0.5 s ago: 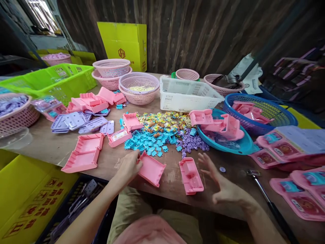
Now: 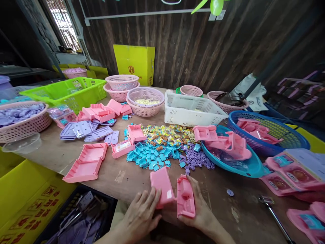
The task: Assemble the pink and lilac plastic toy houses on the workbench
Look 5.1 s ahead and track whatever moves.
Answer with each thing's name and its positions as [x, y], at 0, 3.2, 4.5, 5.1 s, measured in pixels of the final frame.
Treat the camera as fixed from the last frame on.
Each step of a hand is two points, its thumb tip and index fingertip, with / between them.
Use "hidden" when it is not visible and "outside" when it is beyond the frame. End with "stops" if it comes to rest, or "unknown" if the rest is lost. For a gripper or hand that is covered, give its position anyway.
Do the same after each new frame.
pink toy house wall panel: [162, 186] [166, 184] [171, 175] [164, 172]
pink toy house front piece: [185, 197] [180, 187] [182, 184] [166, 199]
right hand: [180, 215]/[187, 176] [177, 186]/[169, 168] unknown

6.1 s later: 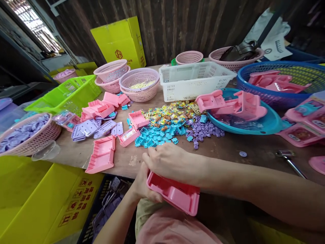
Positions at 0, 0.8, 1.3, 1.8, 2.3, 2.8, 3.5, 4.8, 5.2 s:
pink toy house wall panel: [170, 182] [178, 160] [150, 161] [154, 160] [156, 161] [145, 166] [141, 166] [133, 154] [139, 151]
pink toy house front piece: [174, 197] [174, 181] [154, 171] [157, 171] [156, 174] [143, 179] [147, 171] [133, 167] [139, 162]
small black-handled hammer: [298, 169] [298, 169] [295, 176] [188, 174] [182, 183] [196, 172] [168, 162] [278, 157] [305, 168]
left hand: [163, 201]/[162, 160] [174, 169]/[170, 156] [155, 152]/[148, 157] [154, 157]/[146, 149] [154, 158]/[148, 152] [149, 168]/[158, 159] [139, 177]/[138, 148] [127, 159]/[126, 158] [126, 159]/[124, 156]
right hand: [152, 162]/[151, 164] [208, 180]/[207, 147] [285, 174]/[281, 172] [185, 172]/[175, 158] [181, 180]/[167, 165] [186, 170]/[175, 156] [166, 171]/[153, 155] [246, 161]/[254, 143] [147, 169]/[148, 147]

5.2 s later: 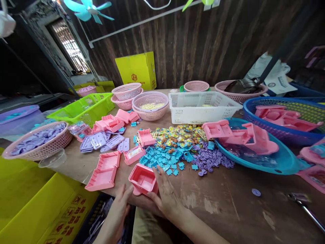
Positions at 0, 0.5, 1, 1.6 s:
pink toy house wall panel: [146, 138] [147, 136] [196, 200] [195, 187]
pink toy house front piece: [217, 129] [217, 129] [214, 124] [222, 205]
left hand: [129, 180]/[127, 175] [146, 142]/[147, 143] [188, 185]/[188, 196] [206, 199]/[188, 170]
right hand: [150, 195]/[153, 170] [214, 150]/[212, 137] [216, 132]/[210, 113] [233, 187]/[223, 178]

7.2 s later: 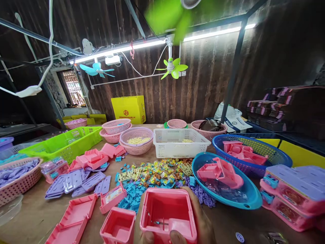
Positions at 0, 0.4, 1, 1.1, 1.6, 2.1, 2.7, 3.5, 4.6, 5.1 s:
small black-handled hammer: [278, 240] [278, 240] [278, 240] [278, 240] [278, 240] [278, 240] outside outside outside [198, 238]
pink toy house wall panel: [168, 202] [169, 216] outside outside outside [182, 243] outside [175, 240] [158, 237] [160, 239]
pink toy house front piece: [170, 228] outside outside outside outside outside outside outside outside outside
left hand: [171, 220]/[165, 181] outside/[166, 206] unknown

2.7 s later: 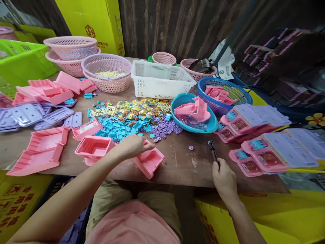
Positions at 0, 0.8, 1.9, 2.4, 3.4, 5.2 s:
small black-handled hammer: [217, 163] [182, 176] [173, 159] [165, 149] [227, 175] [227, 175]
pink toy house wall panel: [147, 155] [148, 152] [138, 150] [139, 150] [151, 154] [121, 147]
pink toy house front piece: [151, 165] [150, 164] [143, 156] [144, 155] [140, 154] [119, 157]
left hand: [153, 145]/[144, 147] [151, 152]/[145, 141] [142, 162]/[134, 134] [139, 161]/[134, 136] [136, 146]/[148, 153] unknown
right hand: [212, 162]/[209, 160] [179, 175]/[171, 158] [166, 161]/[158, 146] [160, 152]/[154, 140] [143, 172]/[165, 144] [199, 109]/[209, 108]

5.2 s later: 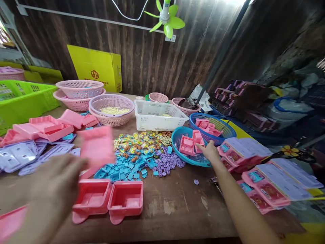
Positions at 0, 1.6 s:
pink toy house front piece: [199, 140] [187, 197]
right hand: [197, 142]/[204, 142] [194, 229]/[195, 186]

